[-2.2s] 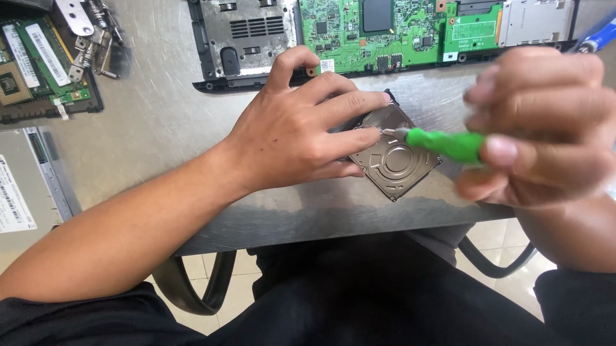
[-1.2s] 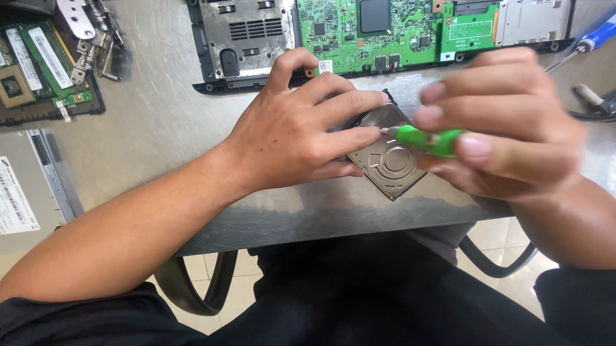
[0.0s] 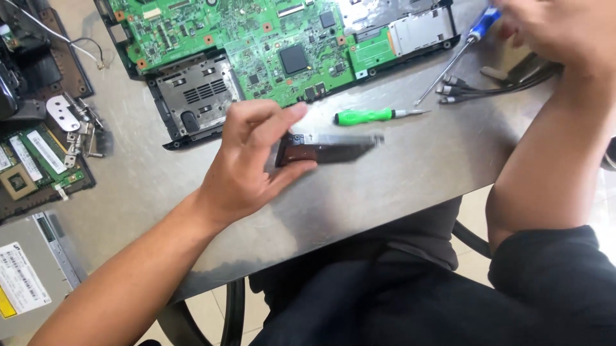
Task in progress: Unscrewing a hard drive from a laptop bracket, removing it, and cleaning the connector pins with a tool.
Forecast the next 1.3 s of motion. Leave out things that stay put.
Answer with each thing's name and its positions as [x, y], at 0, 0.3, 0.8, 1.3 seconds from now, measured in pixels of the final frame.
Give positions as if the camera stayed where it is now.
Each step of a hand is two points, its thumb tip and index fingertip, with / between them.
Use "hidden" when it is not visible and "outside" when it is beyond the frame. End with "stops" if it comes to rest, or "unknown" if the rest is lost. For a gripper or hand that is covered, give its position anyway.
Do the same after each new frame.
laptop hard drive: [329, 149] [325, 156] [303, 175] [299, 155]
black drive bracket: [285, 151] [295, 169] [275, 167] [268, 137]
blue screwdriver: [476, 34] [477, 33] [458, 39] [431, 48]
left hand: [313, 164]/[301, 114] [312, 172]/[310, 157] [281, 178]/[288, 160] [274, 149]/[284, 132]
right hand: outside/[504, 30] [471, 10]/[484, 24] unknown

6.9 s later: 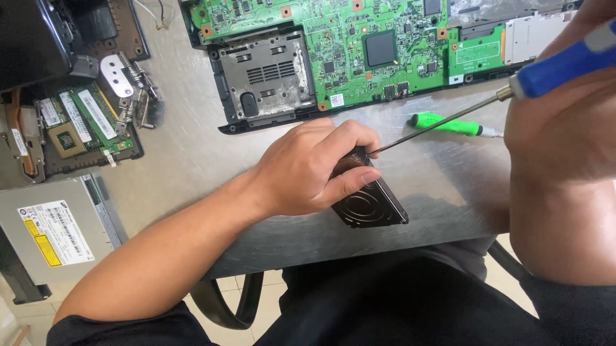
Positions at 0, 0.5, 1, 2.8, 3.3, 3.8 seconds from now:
laptop hard drive: [368, 195] [367, 195] [368, 195] [338, 121] [314, 103] [308, 98]
black drive bracket: [360, 158] [359, 158] [360, 157] [378, 181] [357, 165] [355, 157]
blue screwdriver: hidden hidden [516, 70] hidden hidden [581, 109]
small black screw: hidden hidden [391, 147] hidden [408, 172] [408, 172]
left hand: [375, 175]/[371, 152] [373, 174]/[370, 152] [376, 174]/[373, 152] [333, 144]/[340, 106] [341, 146]/[328, 82] [339, 137]/[319, 77]

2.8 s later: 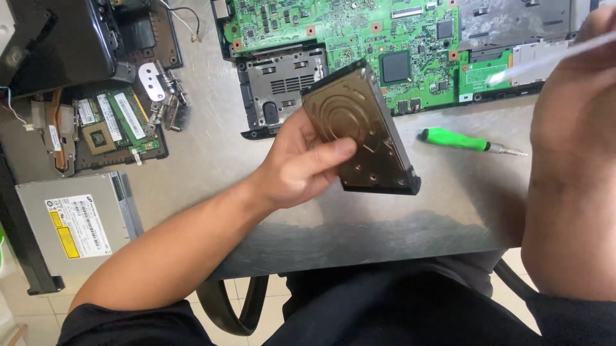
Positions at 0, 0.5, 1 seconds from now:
laptop hard drive: [359, 130] [337, 113] [333, 107]
black drive bracket: [395, 187] [376, 172] [373, 164]
left hand: [353, 151]/[362, 116] [361, 153]/[351, 94] [360, 145]/[343, 88]

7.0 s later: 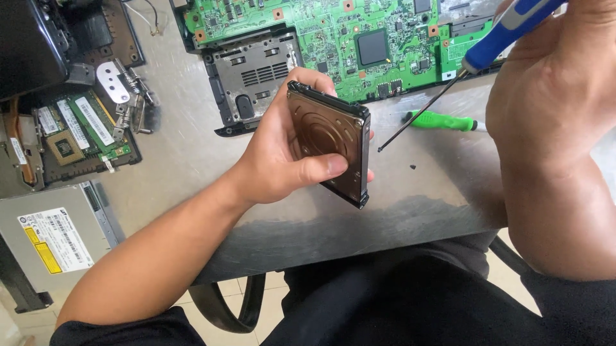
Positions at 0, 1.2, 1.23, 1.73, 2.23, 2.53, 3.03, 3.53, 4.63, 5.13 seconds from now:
laptop hard drive: [329, 142] [349, 142] [345, 143] [317, 94] [230, 43] [182, 53] [309, 151] [351, 85] [394, 42] [390, 24]
black drive bracket: [358, 200] [364, 197] [363, 199] [346, 160] [253, 142] [196, 131] [268, 220] [284, 145] [159, 64] [133, 92]
blue screwdriver: [478, 58] hidden hidden [492, 74] [359, 207] [362, 208] [367, 210] stops
small black screw: [379, 149] hidden hidden hidden hidden [403, 168] stops
left hand: [340, 164]/[329, 104] [360, 164]/[344, 111] [359, 165]/[344, 110] [311, 109]/[297, 64] [217, 52]/[199, 4] [183, 61]/outside [292, 155]/[283, 73] [298, 160]/[295, 99] [159, 70]/outside [146, 78]/[120, 38]

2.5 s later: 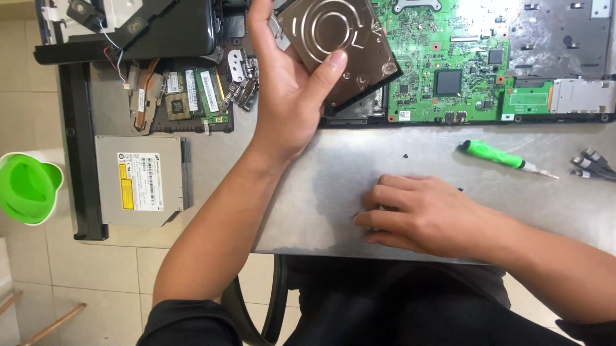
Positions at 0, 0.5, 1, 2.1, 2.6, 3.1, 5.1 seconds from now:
laptop hard drive: [337, 48] [406, 142] [451, 99] [490, 76] [487, 64] [506, 83] [346, 96]
black drive bracket: [366, 93] [380, 186] [398, 134] [381, 51] [319, 68] [344, 91] [339, 199]
left hand: [340, 53]/outside [396, 141]/[401, 80] [399, 146]/[401, 102] [330, 54]/outside [293, 62]/[289, 30] [317, 86]/[313, 53] [302, 60]/[366, 13]
right hand: [366, 239]/[359, 221] [415, 165]/[457, 76] [485, 100]/[513, 85] [523, 84]/[518, 82] [523, 73]/[522, 69] [520, 111]/[562, 89] unknown

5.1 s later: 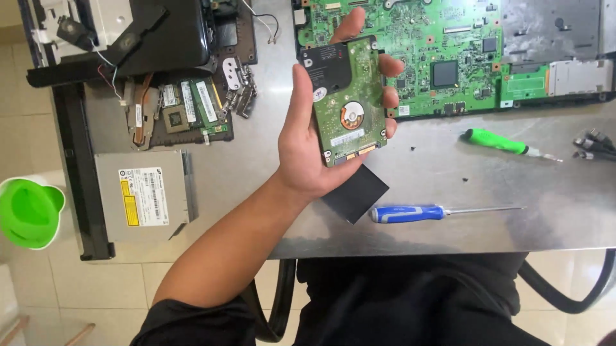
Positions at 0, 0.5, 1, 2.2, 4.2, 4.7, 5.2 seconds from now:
laptop hard drive: [345, 100] [365, 119] [441, 256] outside [469, 332] [430, 311] outside
left hand: [299, 68]/[358, 17] [322, 83]/[381, 31] [375, 218]/[465, 195] outside/[511, 282] [436, 328]/[465, 290] [373, 323]/[436, 281] outside

